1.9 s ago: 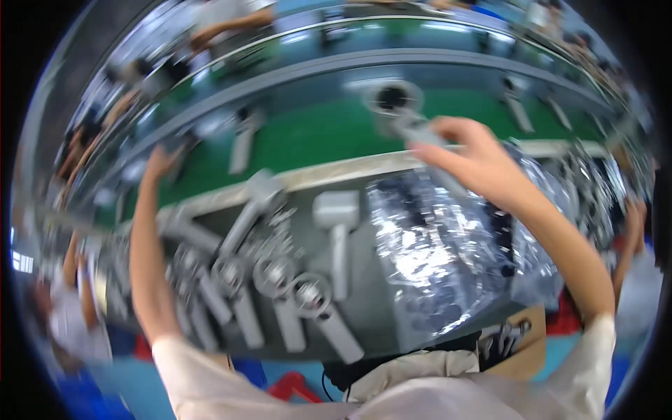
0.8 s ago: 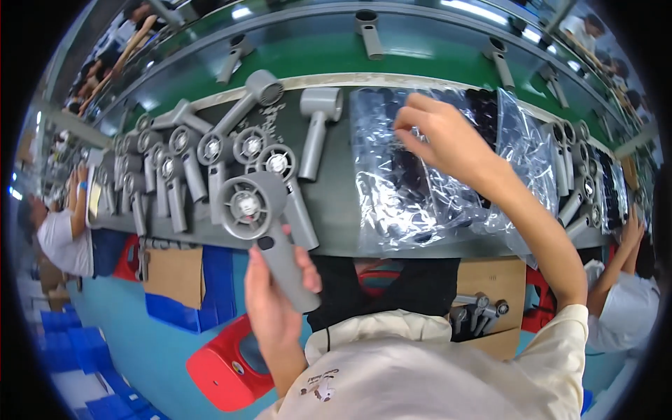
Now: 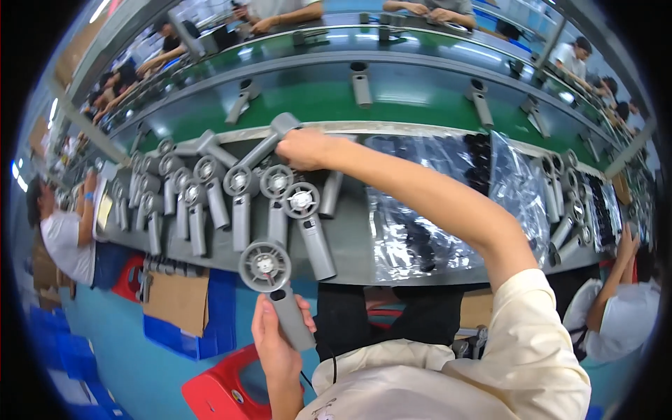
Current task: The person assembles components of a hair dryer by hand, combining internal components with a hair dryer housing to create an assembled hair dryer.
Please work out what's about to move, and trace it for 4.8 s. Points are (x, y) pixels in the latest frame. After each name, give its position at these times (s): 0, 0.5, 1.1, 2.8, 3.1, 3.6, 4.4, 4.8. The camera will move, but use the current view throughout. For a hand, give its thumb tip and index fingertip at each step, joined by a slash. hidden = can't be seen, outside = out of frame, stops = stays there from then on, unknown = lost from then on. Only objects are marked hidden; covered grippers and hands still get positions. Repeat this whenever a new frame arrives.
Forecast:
gray hair dryer housing: (278, 294) (327, 258) (469, 244) (413, 236) (413, 236) (423, 246) (434, 252) (433, 252)
round black cap: hidden hidden hidden (474, 173) (473, 172) (479, 162) (475, 241) (472, 237)
tiny gray plastic clip: hidden (334, 135) (509, 219) hidden hidden hidden hidden hidden
left hand: (261, 300)/(284, 282) (310, 262)/(332, 246) (458, 241)/(467, 245) (398, 235)/(412, 238) (400, 235)/(415, 238) (417, 247)/(409, 223) (441, 282)/(399, 224) (442, 287)/(397, 226)
right hand: (293, 161)/(291, 159) (352, 138)/(339, 135) (517, 223)/(517, 214) (473, 174)/(474, 164) (474, 173)/(475, 163) (474, 167)/(485, 159) (476, 262)/(483, 218) (469, 262)/(483, 220)

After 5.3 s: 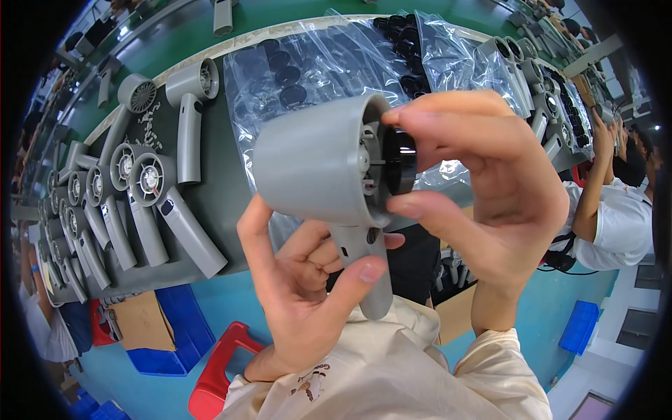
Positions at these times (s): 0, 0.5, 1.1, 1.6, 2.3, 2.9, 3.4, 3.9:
gray hair dryer housing: (341, 203) (335, 200) (336, 199) (349, 200) (356, 214) (343, 185) (432, 239) (398, 292)
round black cap: (399, 160) (379, 162) (370, 167) (368, 191) (362, 256) (351, 192) (465, 224) (399, 280)
left hand: (375, 257)/(268, 173) (364, 253)/(264, 175) (357, 245)/(273, 168) (345, 248)/(268, 170) (347, 271)/(312, 169) (350, 191)/(325, 148) outside (207, 6)/(185, 5)
right hand: (403, 207)/(419, 117) (394, 197)/(393, 127) (380, 200)/(375, 138) (381, 205)/(359, 119) (391, 266)/(368, 149) (352, 189)/(354, 134) (499, 237)/(420, 160) (412, 280)/(383, 244)

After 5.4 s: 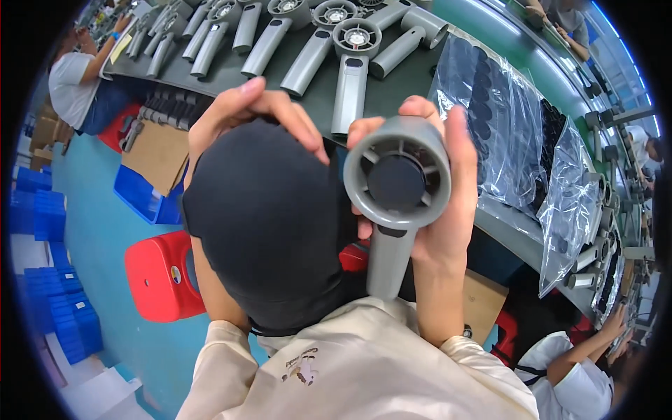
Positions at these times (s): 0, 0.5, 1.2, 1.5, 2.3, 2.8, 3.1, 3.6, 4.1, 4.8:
gray hair dryer housing: (395, 210) (421, 192) (433, 208) (424, 207) (488, 195) (451, 214) (448, 200) (424, 199) (481, 244) (476, 233)
round black cap: (397, 183) (400, 174) (426, 177) (429, 162) (481, 178) (450, 211) (438, 201) (484, 203) (518, 206) (497, 177)
left hand: (249, 79)/(304, 145) (300, 64)/(324, 123) (293, 67)/(321, 117) (282, 61)/(317, 109) (295, 64)/(325, 109) (296, 71)/(330, 123) (289, 66)/(330, 123) (299, 67)/(330, 117) (164, 71)/(203, 56) (471, 228)/(491, 177)
right hand: (456, 108)/(394, 100) (463, 134)/(447, 122) (499, 137)/(455, 126) (500, 119)/(428, 109) (521, 161)/(482, 141) (529, 162)/(473, 130) (516, 156)/(468, 123) (475, 177)/(469, 156) (525, 151)/(511, 143) (511, 168)/(487, 153)

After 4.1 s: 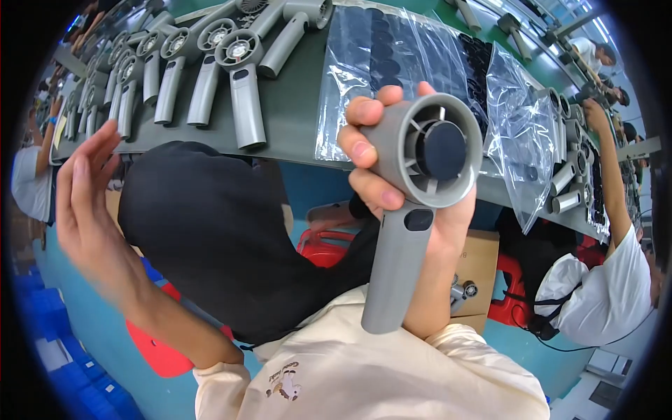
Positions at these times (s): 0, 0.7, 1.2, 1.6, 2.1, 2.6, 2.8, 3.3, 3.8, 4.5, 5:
gray hair dryer housing: (413, 205) (430, 177) (413, 156) (360, 210) (293, 140) (260, 191) (304, 159) (446, 118) (352, 192) (299, 173) (391, 202)
round black cap: (441, 150) (404, 129) (392, 127) (318, 190) (270, 135) (333, 103) (368, 90) (469, 64) (393, 89) (373, 119) (360, 139)
left hand: (81, 156)/(109, 128) (383, 193)/(390, 132) (366, 182)/(358, 126) (332, 201)/(304, 127) (101, 118)/(133, 109) (162, 109)/(203, 145) (165, 108)/(212, 132) (161, 105)/(208, 138) (144, 125)/(183, 162) (146, 118)/(187, 154) (215, 104)/(243, 79)
right hand: (434, 90)/(399, 87) (428, 114)/(387, 109) (442, 112)/(390, 107) (381, 156)/(327, 145) (270, 182)/(279, 173) (294, 204)/(288, 177) (323, 189)/(331, 163) (402, 126)/(406, 111) (371, 189)/(361, 180) (310, 191)/(308, 165) (353, 224)/(299, 237)

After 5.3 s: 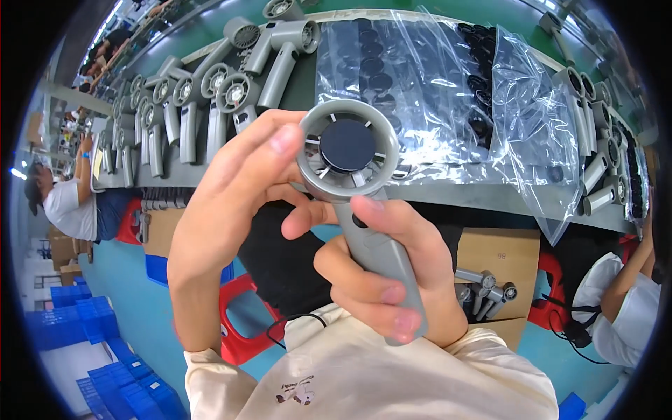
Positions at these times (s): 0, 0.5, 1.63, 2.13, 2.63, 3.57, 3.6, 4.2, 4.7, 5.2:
gray hair dryer housing: (362, 208) (450, 49) outside stops
gray hair dryer housing: outside outside outside (124, 126) (189, 226) (334, 156) (336, 156) (329, 164) (320, 156) (340, 161)
round black cap: (348, 145) (425, 37) hidden hidden hidden hidden hidden hidden hidden hidden
left hand: (287, 120)/(323, 123) (424, 19)/(405, 24) outside (110, 135)/(131, 127) (181, 234)/(190, 216) (308, 161)/(285, 120) (311, 161)/(286, 119) (318, 172)/(287, 125) (313, 152)/(300, 117) (313, 146)/(314, 119)
right hand: (357, 190)/(285, 232) (436, 160)/(356, 140) (426, 96)/(428, 100) (261, 47)/(256, 46) (245, 61)/(243, 55) (311, 117)/(276, 106) (309, 117)/(274, 103) (318, 128)/(293, 96) (455, 11)/(463, 12) (463, 30)/(471, 28)

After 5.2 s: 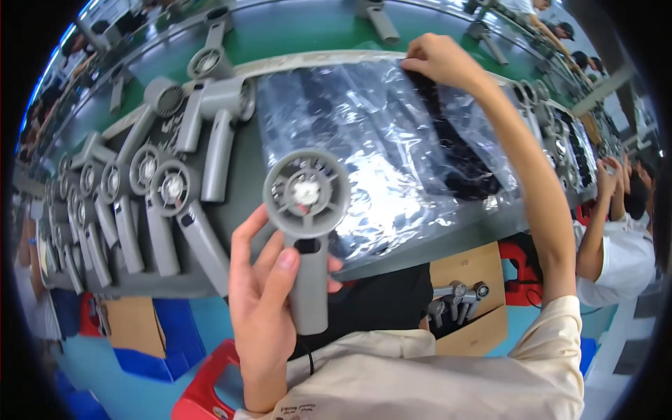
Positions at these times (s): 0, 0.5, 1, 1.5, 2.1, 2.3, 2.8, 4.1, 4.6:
gray hair dryer housing: (307, 239) (318, 247) (350, 235) (341, 242) (336, 242) (337, 243) (336, 245) (326, 230) (338, 244)
round black cap: (411, 63) (409, 59) (423, 195) (404, 207) (393, 198) (386, 203) (400, 205) (335, 193) (350, 254)
left hand: (289, 247)/(273, 204) (309, 261)/(283, 202) (364, 280)/(279, 191) (376, 296)/(259, 210) (376, 293)/(255, 214) (378, 299)/(261, 216) (366, 302)/(259, 217) (342, 267)/(261, 196) (310, 293)/(253, 187)
right hand: (405, 63)/(412, 59) (413, 71)/(422, 56) (432, 241)/(429, 157) (416, 250)/(424, 177) (401, 234)/(412, 177) (396, 236)/(402, 175) (400, 242)/(425, 179) (371, 218)/(370, 143) (365, 280)/(351, 162)

